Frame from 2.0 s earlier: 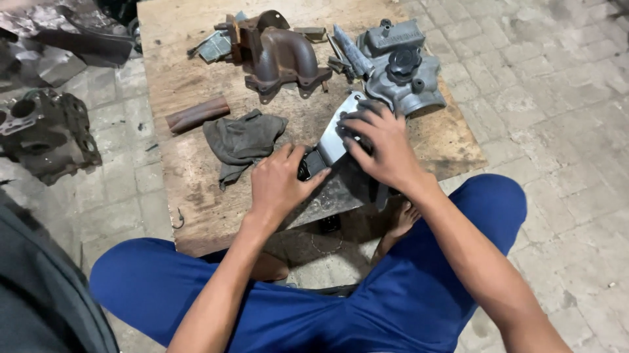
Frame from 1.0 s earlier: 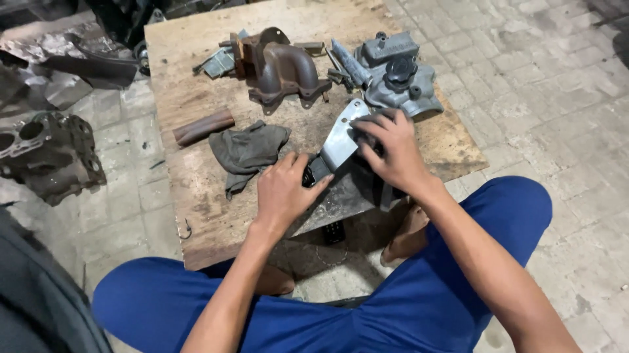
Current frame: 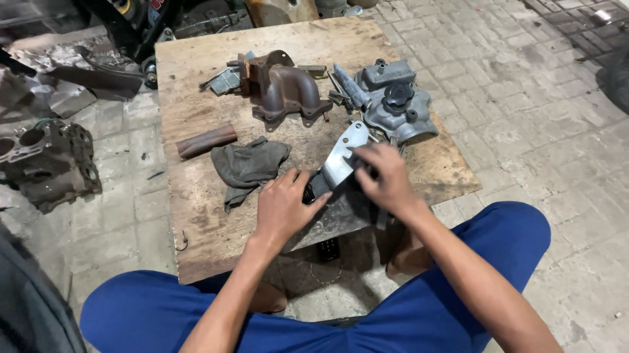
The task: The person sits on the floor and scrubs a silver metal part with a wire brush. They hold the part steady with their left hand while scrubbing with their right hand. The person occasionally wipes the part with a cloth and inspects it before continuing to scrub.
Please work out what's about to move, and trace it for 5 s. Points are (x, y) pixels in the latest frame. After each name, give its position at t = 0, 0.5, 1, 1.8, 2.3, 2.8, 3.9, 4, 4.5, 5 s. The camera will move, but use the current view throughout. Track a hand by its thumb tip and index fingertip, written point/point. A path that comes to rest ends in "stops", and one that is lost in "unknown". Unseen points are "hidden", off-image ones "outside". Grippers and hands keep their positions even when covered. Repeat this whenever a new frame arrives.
small dark abrasive piece: (358, 161) (357, 159) (364, 157) (343, 174) (356, 170) (363, 158) (355, 172) (354, 174) (354, 168) (356, 167)
right hand: (358, 167)/(352, 151) (354, 166)/(350, 150) (356, 159)/(356, 139) (350, 185)/(346, 176) (359, 182)/(353, 174) (363, 169)/(359, 158) (355, 185)/(351, 177) (354, 188)/(351, 183) (353, 182)/(355, 182) (363, 177)/(361, 168)

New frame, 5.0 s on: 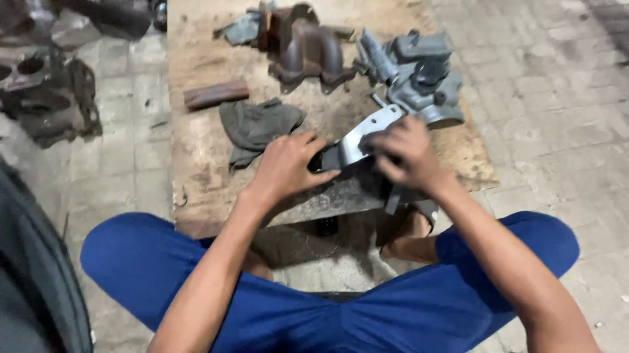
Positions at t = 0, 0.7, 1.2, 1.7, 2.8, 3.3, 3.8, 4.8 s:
small dark abrasive piece: (370, 143) (362, 155) (373, 139) (376, 136) (373, 135) (347, 142) (351, 136) (361, 128)
right hand: (376, 154)/(375, 145) (361, 161)/(356, 155) (372, 140)/(370, 132) (374, 137)/(376, 137) (370, 133)/(370, 109) (341, 153)/(350, 93) (346, 145)/(356, 78) (357, 144)/(368, 76)

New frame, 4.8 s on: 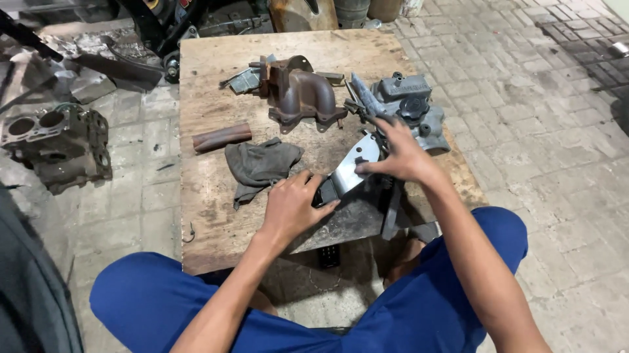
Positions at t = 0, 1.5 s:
right hand: (357, 176)/(366, 119) (357, 159)/(364, 115)

